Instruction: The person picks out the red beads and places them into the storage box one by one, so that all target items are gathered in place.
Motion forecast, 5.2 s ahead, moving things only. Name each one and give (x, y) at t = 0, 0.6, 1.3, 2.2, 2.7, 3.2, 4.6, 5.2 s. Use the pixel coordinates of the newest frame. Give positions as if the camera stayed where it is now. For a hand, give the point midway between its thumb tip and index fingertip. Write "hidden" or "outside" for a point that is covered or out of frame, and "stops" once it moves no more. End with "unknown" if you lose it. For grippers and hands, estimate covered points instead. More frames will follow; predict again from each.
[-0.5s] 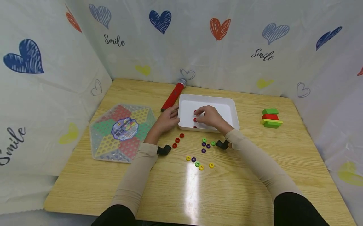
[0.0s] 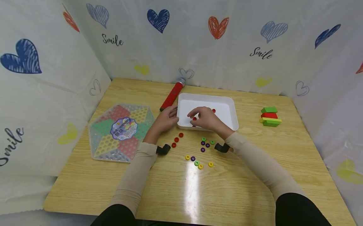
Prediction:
red ring bead: (176, 139) (176, 139) (176, 142) (193, 121) (200, 119) (199, 122) stops
right hand: (188, 120) (176, 137) (173, 143) (190, 122) (197, 120) (196, 121) (170, 149) (171, 148)

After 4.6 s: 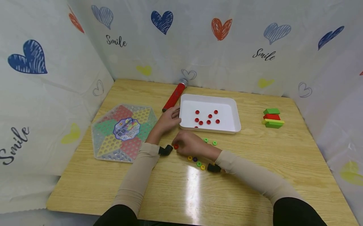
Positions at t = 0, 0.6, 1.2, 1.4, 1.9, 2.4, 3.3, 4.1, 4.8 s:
red ring bead: (176, 146) (176, 147) (189, 124) (196, 118) (204, 115) (203, 115) hidden (203, 116) (203, 116)
right hand: (173, 149) (174, 148) (186, 126) (193, 120) (202, 116) (202, 117) (185, 127) (181, 139) (182, 142)

